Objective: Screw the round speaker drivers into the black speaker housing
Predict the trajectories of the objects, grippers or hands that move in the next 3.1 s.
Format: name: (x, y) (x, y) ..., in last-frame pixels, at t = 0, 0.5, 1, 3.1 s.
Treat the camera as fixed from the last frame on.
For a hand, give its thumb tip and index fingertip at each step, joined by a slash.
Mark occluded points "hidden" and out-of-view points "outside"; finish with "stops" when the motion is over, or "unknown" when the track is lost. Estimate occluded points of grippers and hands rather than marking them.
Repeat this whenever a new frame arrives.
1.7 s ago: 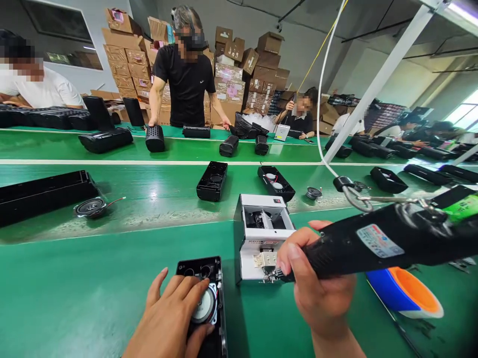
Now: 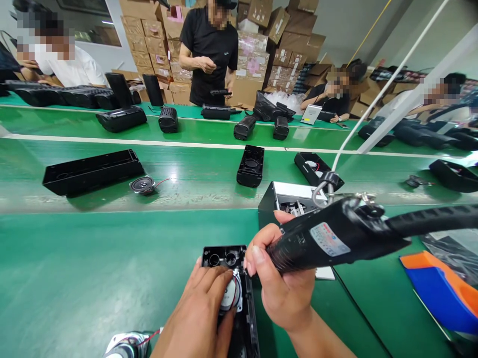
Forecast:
round silver speaker driver: (228, 292) (230, 292) (230, 290) (237, 283)
black speaker housing: (231, 306) (232, 308) (234, 309) (236, 323)
black electric screwdriver: (325, 239) (305, 242) (290, 235) hidden
right hand: (253, 247)/(256, 245) (247, 251)/(257, 236) (239, 250)/(250, 244) unknown

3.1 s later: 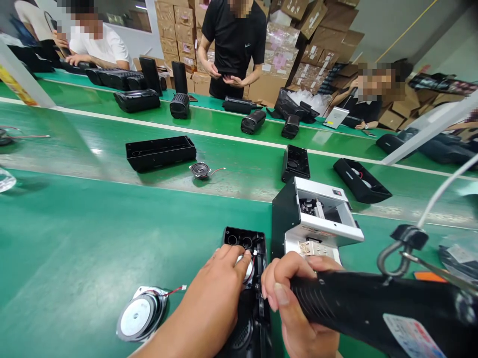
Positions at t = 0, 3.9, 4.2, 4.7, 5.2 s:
round silver speaker driver: (141, 315) (239, 331) (237, 332) (238, 332) (240, 328)
black speaker housing: (245, 296) (241, 309) stops
black electric screwdriver: hidden (344, 315) (335, 309) (321, 300) (369, 295)
left hand: (229, 280)/(252, 260) (226, 336)/(251, 321) (222, 342)/(254, 318) (221, 341)/(244, 333) (218, 340)/(254, 323)

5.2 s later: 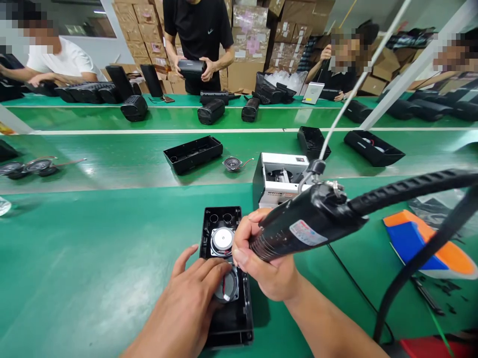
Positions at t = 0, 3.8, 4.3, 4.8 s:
round silver speaker driver: (223, 241) (220, 230) (221, 228) (215, 230)
round silver speaker driver: (225, 282) (229, 267) (228, 263) (223, 267)
black speaker housing: (226, 271) (228, 256) (226, 254) (219, 254)
black electric screwdriver: (299, 224) hidden (305, 273) outside
left hand: (209, 296)/(237, 277) (211, 279)/(234, 275) (212, 272)/(233, 249) (193, 257)/(206, 265)

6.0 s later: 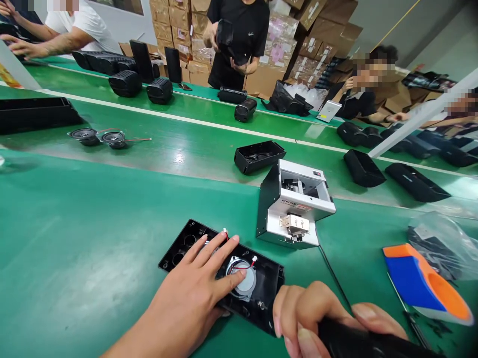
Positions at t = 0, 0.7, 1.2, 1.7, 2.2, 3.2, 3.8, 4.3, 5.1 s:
round silver speaker driver: hidden (208, 254) hidden hidden hidden (231, 303) stops
round silver speaker driver: (241, 277) (240, 277) (242, 279) (241, 281) (242, 280) (224, 253) stops
black speaker housing: (224, 273) (222, 273) (227, 273) (227, 274) (229, 274) (229, 276) (230, 281) stops
black electric screwdriver: (358, 345) (329, 349) (331, 343) hidden hidden (444, 230) (375, 291) (353, 276) (353, 276)
left hand: (225, 299)/(248, 273) (225, 302)/(248, 276) (225, 262)/(245, 259) (239, 256)/(251, 254) (243, 254)/(246, 256) (199, 255)/(215, 229) (204, 262)/(218, 238) (205, 263)/(219, 238) (206, 265)/(220, 239)
right hand: (341, 320)/(313, 349) (284, 333)/(294, 348) (317, 321)/(295, 347) unknown

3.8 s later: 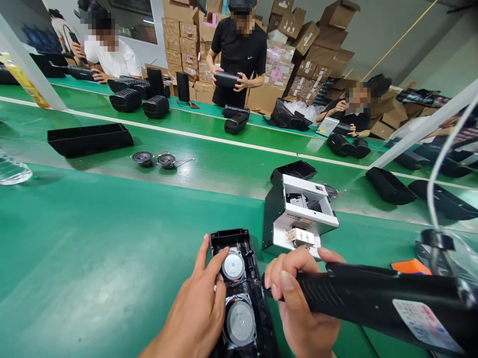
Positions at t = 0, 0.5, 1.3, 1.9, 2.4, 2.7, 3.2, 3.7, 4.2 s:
black electric screwdriver: (377, 301) (358, 288) (357, 287) (354, 292) (311, 266) outside (439, 260) (381, 284) (359, 288)
right hand: (285, 266)/(319, 251) (279, 260)/(306, 247) (278, 261)/(307, 247) (271, 270)/(294, 258) (266, 262)/(281, 241) (360, 243)/(440, 233) (338, 241)/(373, 229) (292, 265)/(319, 243) (273, 272)/(291, 255)

